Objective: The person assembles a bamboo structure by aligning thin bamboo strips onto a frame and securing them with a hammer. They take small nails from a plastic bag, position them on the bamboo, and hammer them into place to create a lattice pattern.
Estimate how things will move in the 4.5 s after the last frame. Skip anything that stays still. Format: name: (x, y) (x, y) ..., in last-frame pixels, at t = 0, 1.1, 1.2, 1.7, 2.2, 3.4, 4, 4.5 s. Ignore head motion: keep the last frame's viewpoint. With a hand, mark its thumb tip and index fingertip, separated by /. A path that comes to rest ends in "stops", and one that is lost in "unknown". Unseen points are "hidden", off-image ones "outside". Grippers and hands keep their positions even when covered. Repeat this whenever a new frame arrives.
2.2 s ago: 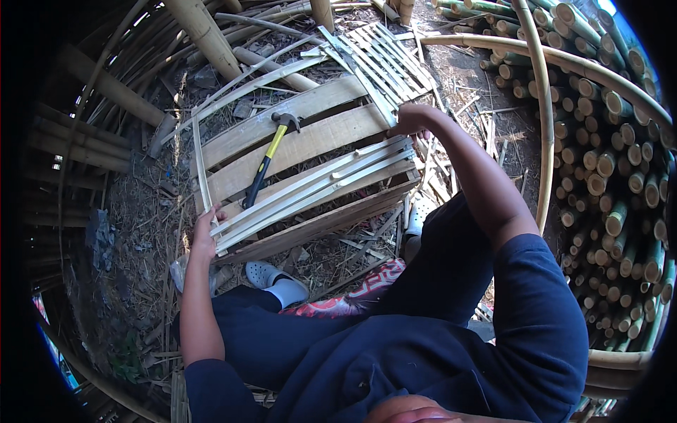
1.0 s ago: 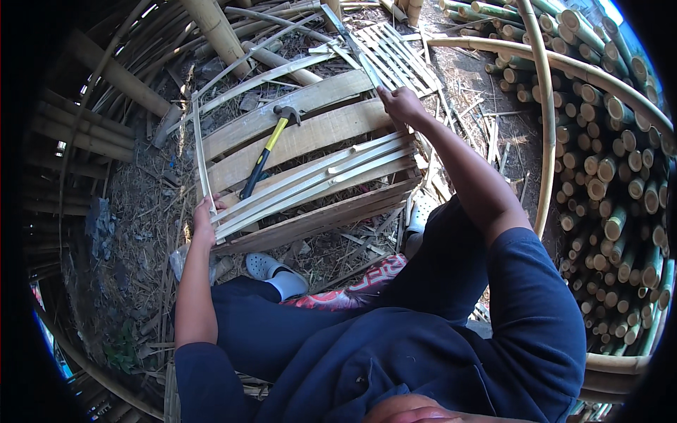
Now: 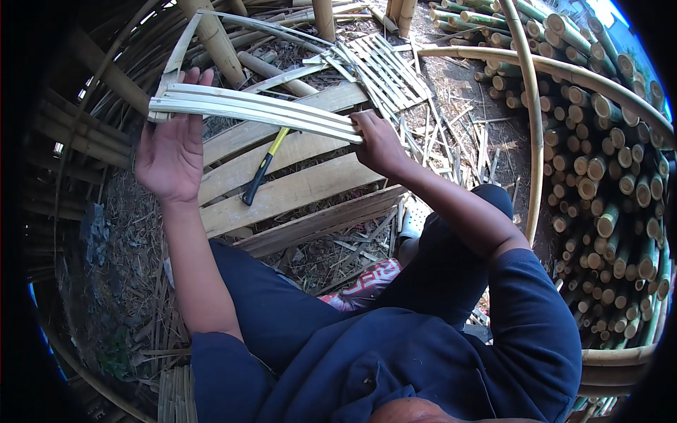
bamboo strip frame: (259, 109) (421, 61) (428, 62) (444, 60) (449, 64) (320, 44) (299, 150) (289, 160)
left hand: (144, 127)/(179, 76) outside outside (486, 3)/outside (498, 20)/outside (315, 4)/outside (223, 152)/(208, 146) (202, 150)/(208, 157)
right hand: (356, 140)/(353, 115) (405, 86)/(404, 92) (408, 85)/(407, 93) (417, 82)/(415, 93) (425, 81)/(420, 92) (358, 118)/(363, 100) (390, 121)/(401, 139) (374, 128)/(392, 137)

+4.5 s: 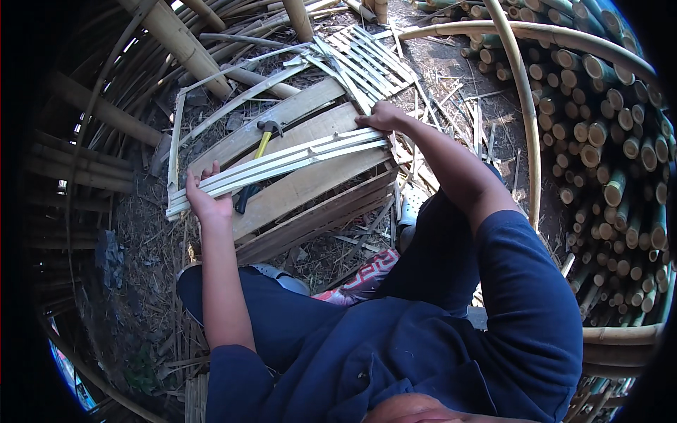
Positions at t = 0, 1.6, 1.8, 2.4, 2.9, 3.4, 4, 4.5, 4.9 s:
bamboo strip frame: (275, 165) (268, 115) (261, 108) (259, 120) (267, 156) (259, 165) (252, 154) (232, 169) (237, 167)
left hand: (192, 168)/(199, 173) (164, 170)/(172, 168) (162, 175)/(168, 172) (156, 180)/(162, 181) (137, 203)/(148, 200) (144, 208)/(149, 202) (155, 215)/(162, 211) (171, 222)/(177, 225) (259, 215)/(220, 191)
right hand: (358, 120)/(378, 127) (389, 64)/(386, 84) (379, 54)/(372, 76) (379, 60)/(358, 88) (373, 95)/(362, 103) (362, 106)/(347, 110) (329, 89)/(329, 107) (259, 109)/(295, 126) (250, 126)/(272, 148)

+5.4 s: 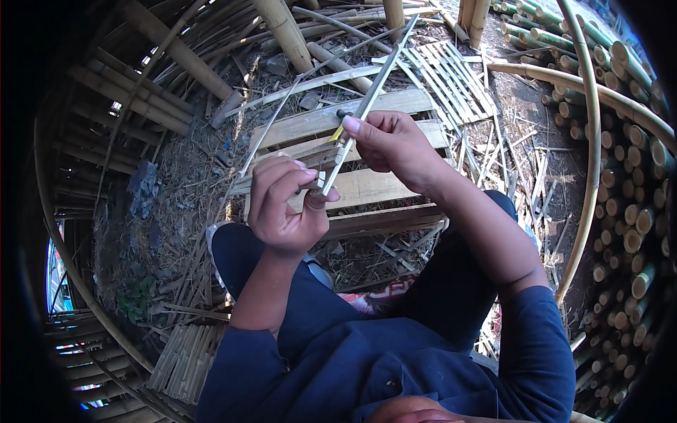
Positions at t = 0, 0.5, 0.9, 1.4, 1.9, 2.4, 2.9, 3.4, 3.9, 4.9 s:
bamboo strip frame: (317, 153) (312, 151) (307, 153) (318, 156) (325, 157) (330, 163) (338, 161) (335, 129) (303, 47) (305, 8)
left hand: (340, 185)/(309, 171) (334, 175)/(323, 166) (348, 168)/(331, 157) (349, 182)/(328, 126) (257, 197)/(255, 154) (245, 181)/(226, 175) (244, 178)/(248, 185) (246, 171)/(249, 171) (307, 164)/(308, 157) (166, 218)/(130, 236)
right hand: (346, 121)/(366, 149) (354, 126)/(385, 147) (360, 114)/(380, 137) (356, 123)/(377, 141) (395, 113)/(386, 125) (418, 128)/(431, 134) (423, 123)/(435, 131) (424, 58)/(428, 61) unknown

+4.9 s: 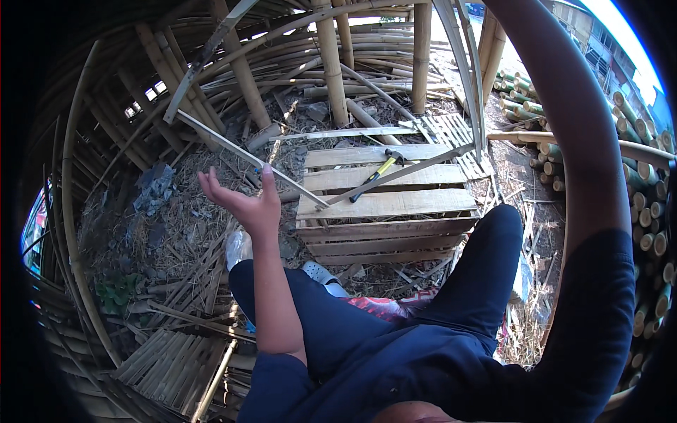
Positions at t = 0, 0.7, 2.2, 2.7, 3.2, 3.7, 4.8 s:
bamboo strip frame: (450, 69) (429, 89) (419, 82) (412, 78) (405, 85) (416, 81) (400, 93)
claw hammer with yellow and black handle: (376, 176) (376, 176) (374, 177) (356, 152) (369, 174) (465, 140) (400, 155)
left hand: (263, 168)/(214, 168) (222, 184)/(227, 180) (243, 177)/(246, 177) (245, 176)/(247, 175) (241, 178)/(246, 177) (248, 176)/(250, 174) (241, 179)/(246, 181)
right hand: outside (430, 8)/outside (366, 181)/(370, 184) (357, 155)/(359, 165) (378, 202)/(386, 204) (445, 137)/(451, 157) (391, 168)/(402, 172)

